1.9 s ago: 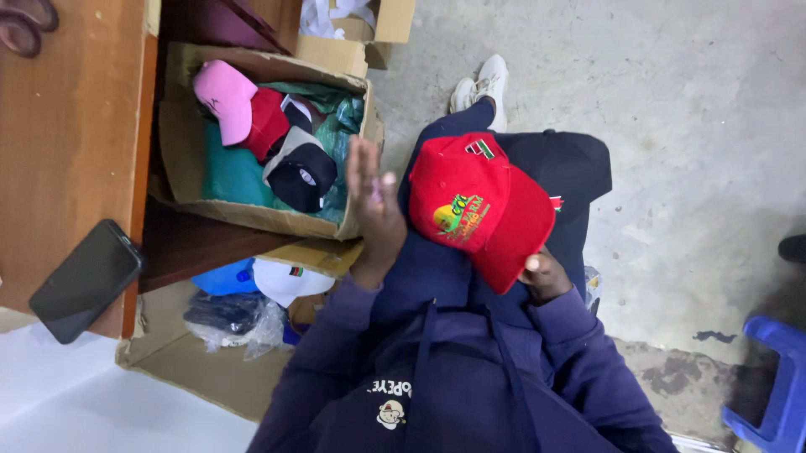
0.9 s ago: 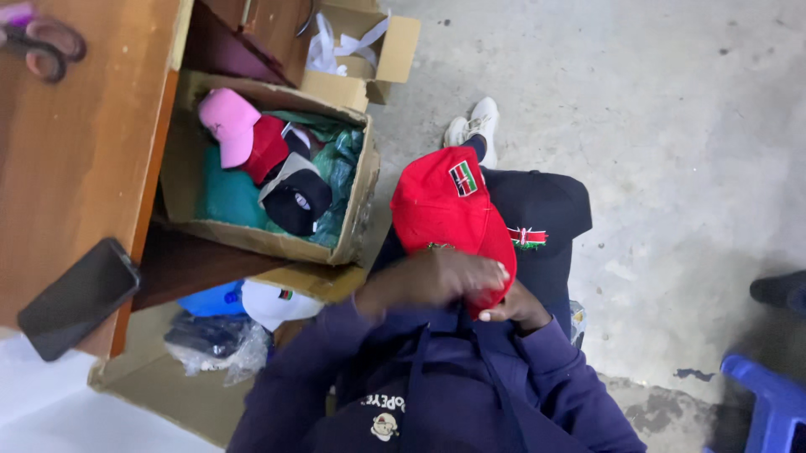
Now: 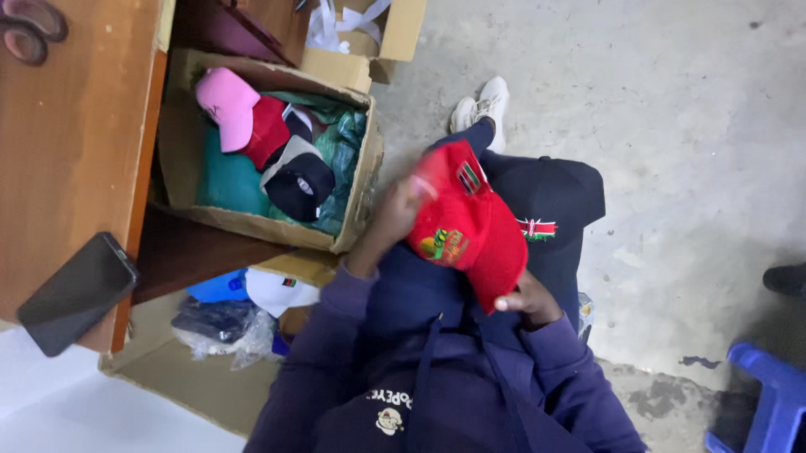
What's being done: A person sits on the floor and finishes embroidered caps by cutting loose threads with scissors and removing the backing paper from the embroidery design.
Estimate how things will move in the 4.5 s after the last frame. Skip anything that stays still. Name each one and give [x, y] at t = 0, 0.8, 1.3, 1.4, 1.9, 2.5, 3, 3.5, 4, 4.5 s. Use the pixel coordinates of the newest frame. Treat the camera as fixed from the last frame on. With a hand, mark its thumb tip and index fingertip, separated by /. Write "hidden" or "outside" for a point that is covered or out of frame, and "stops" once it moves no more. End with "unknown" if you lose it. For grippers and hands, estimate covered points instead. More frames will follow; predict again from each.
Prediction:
red embroidered cap: [466, 224] [484, 214] [503, 208] [498, 208] [485, 206] [492, 189] [492, 191] [488, 197] [488, 195] [501, 186]
pink thread snips: [423, 186] [434, 233] [441, 258] [450, 255] [503, 240] [529, 240] [521, 248] [517, 253] [508, 254] [504, 258]
purple lighter: outside outside outside outside outside outside outside outside [415, 206] [466, 234]
left hand: [419, 204]/[421, 189] [474, 284]/[498, 255] [436, 268]/[447, 261] [453, 267]/[478, 245] [488, 272]/[501, 236] [514, 264]/[531, 244] outside [167, 4]/outside [403, 225]/[398, 207] [465, 257]/[469, 250]
right hand: [497, 314]/[481, 274] [541, 278]/[513, 235] [559, 275]/[545, 225] [550, 272]/[536, 227] [524, 276]/[513, 239] [529, 244]/[538, 231] [527, 242]/[529, 236] [523, 248]/[532, 250] [517, 253]/[514, 224] [512, 265]/[524, 227]

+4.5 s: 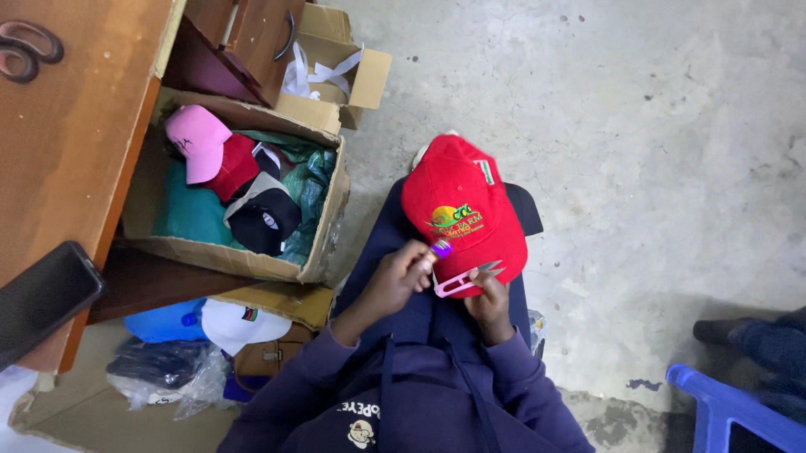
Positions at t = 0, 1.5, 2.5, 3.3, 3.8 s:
red embroidered cap: [462, 214] [473, 222] [501, 221] [490, 220] [475, 221]
pink thread snips: [467, 279] [468, 306] [453, 312] [464, 311] [467, 312]
left hand: [433, 270]/[436, 265] [428, 275]/[439, 268] [435, 244]/[439, 280] [447, 253]/[441, 280] [430, 242]/[426, 272]
right hand: [474, 285]/[484, 251] [480, 318]/[494, 286] [451, 320]/[458, 301] [462, 315]/[478, 294] [475, 323]/[493, 288]

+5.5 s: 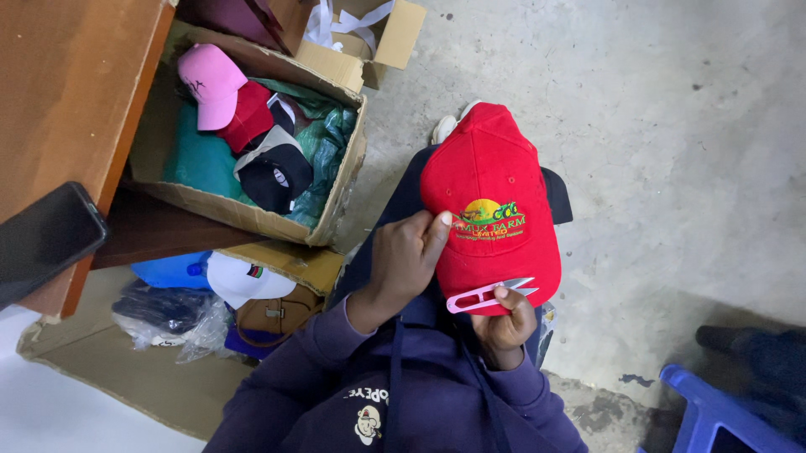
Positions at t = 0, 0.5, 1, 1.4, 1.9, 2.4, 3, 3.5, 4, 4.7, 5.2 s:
red embroidered cap: [490, 206] [497, 204] [516, 195] [458, 206] [456, 201] [435, 208] [421, 218] [443, 221] [442, 225] [434, 212] [444, 215]
pink thread snips: [490, 296] [466, 298] [454, 284] [478, 281] [458, 290] hidden hidden hidden hidden [469, 244] [439, 225]
purple lighter: hidden hidden hidden [444, 274] [412, 169] [379, 180] [343, 204] [373, 195] [395, 211] [455, 243] [429, 234]
left hand: [450, 223]/[434, 246] [460, 222]/[443, 249] [457, 213]/[439, 247] [462, 300]/[463, 306] [355, 159]/[316, 119] [404, 211]/[385, 198] [387, 212]/[363, 216] [407, 217]/[392, 210] [395, 224]/[395, 217] [472, 268]/[460, 247] [438, 244]/[439, 229]
right hand: [507, 302]/[507, 271] [467, 309]/[479, 285] [461, 300]/[460, 296] [460, 298]/[460, 306] [458, 297]/[461, 299] [432, 286]/[418, 255] [428, 310]/[417, 286] [455, 274]/[442, 272] [459, 253]/[450, 244] [487, 236]/[465, 215] [473, 253]/[459, 243]

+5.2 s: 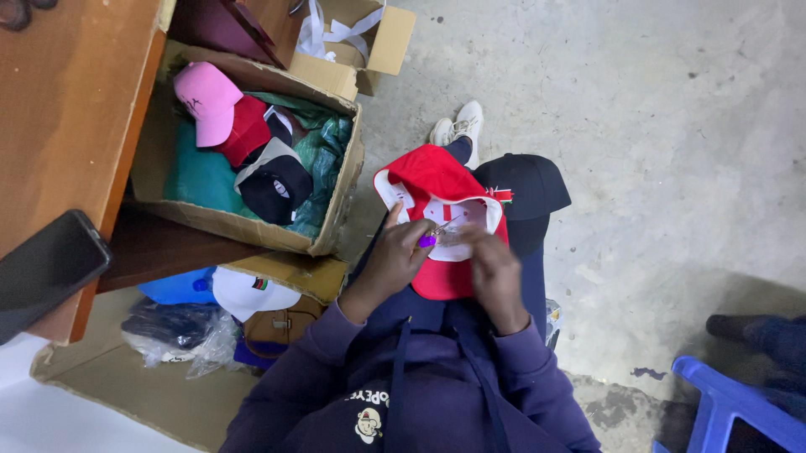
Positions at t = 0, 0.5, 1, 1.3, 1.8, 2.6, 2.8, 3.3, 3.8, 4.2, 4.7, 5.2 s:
red embroidered cap: [442, 219] [436, 219] [434, 223] [436, 223] [439, 224] [438, 223] [439, 226] [440, 230] [436, 235] [414, 239] [414, 242] [407, 249]
pink thread snips: [437, 230] hidden hidden hidden [191, 170] [86, 155] stops
purple lighter: [427, 240] [412, 236] [411, 241] [413, 246] [157, 216] outside [34, 185] stops
black cap with Kenyan flag: [523, 199] [525, 198] [521, 222] stops
left hand: [438, 248]/[438, 233] [427, 236]/[422, 231] [428, 242]/[426, 235] [428, 246]/[427, 239] [220, 183]/[208, 194] [59, 136]/[39, 158] [46, 144]/[16, 147] [428, 256]/[436, 254] [433, 250]/[432, 253] [422, 271]/[420, 273] [414, 274]/[406, 275] [413, 261]/[406, 267]
right hand: [473, 256]/[458, 246] [503, 263]/[503, 232] [513, 298]/[508, 269] [495, 257]/[483, 249] [458, 270]/[449, 262] [452, 273]/[444, 258] [448, 275]/[441, 260] [458, 259]/[457, 259] [441, 266]/[443, 261] [430, 271]/[431, 264] [437, 261]/[438, 261] [449, 255]/[448, 233]

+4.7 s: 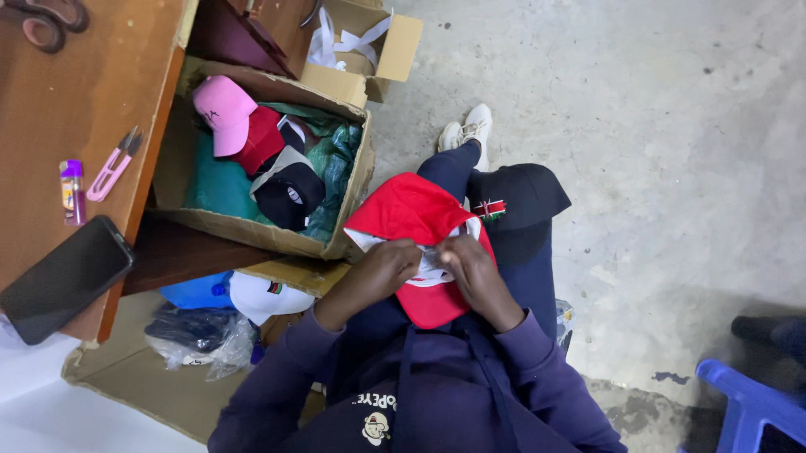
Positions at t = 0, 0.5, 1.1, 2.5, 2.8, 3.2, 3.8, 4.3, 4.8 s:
red embroidered cap: [422, 244] [415, 252] [414, 239] [426, 235] [430, 238] [432, 239] [423, 235] [427, 235] [435, 224]
white backing paper strip: hidden hidden [440, 244] [448, 247] [450, 249] [467, 256] [449, 299] [440, 296] [443, 312]
left hand: [422, 276]/[415, 277] [422, 263]/[415, 270] [427, 245]/[434, 219] [455, 227]/[455, 229] [458, 236]/[457, 234] [463, 264]/[461, 267] [443, 281]/[441, 286] [447, 250]/[453, 245] [459, 290]/[461, 296]
right hand: [445, 262]/[446, 263] [458, 257]/[456, 236] [467, 245]/[476, 236] [465, 216]/[461, 212] [446, 214]/[463, 191] [454, 215]/[457, 212] [454, 221]/[456, 214] [460, 224]/[463, 215] [470, 213]/[474, 206]

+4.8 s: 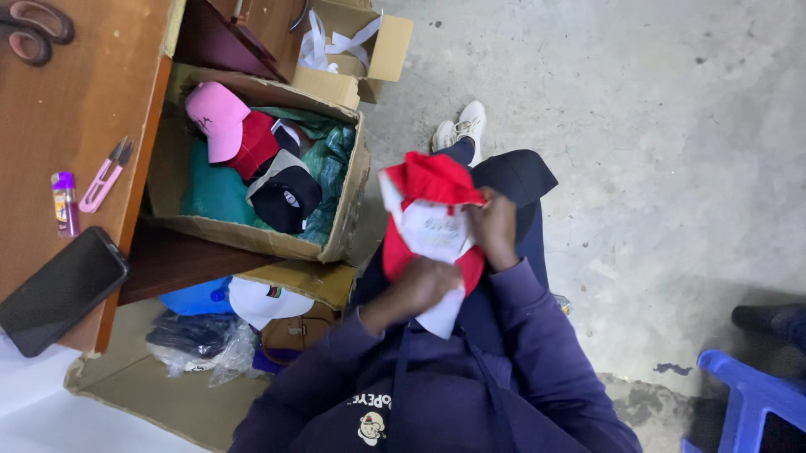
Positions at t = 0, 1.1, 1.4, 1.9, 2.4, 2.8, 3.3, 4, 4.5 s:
red embroidered cap: [432, 223] [421, 237] [420, 237] [422, 236] [429, 233] [429, 233] [435, 231] [425, 223] [426, 223]
white backing paper strip: [442, 311] [399, 308] [396, 307] [376, 315] [381, 316] [386, 316] [385, 317] [380, 310] [376, 305]
left hand: [458, 288]/[460, 295] [441, 255]/[436, 256] [441, 258]/[437, 258] [421, 266]/[423, 266] [423, 267]/[426, 266] [427, 262]/[426, 261] [415, 281]/[425, 277] [414, 245]/[401, 264] [413, 261]/[410, 259]
right hand: [466, 211]/[470, 204] [451, 252]/[443, 247] [448, 272]/[443, 266] [445, 270]/[443, 261] [439, 266]/[436, 261] [435, 268]/[434, 264] [452, 249]/[449, 252] [427, 266]/[419, 259] [420, 246]/[421, 242]

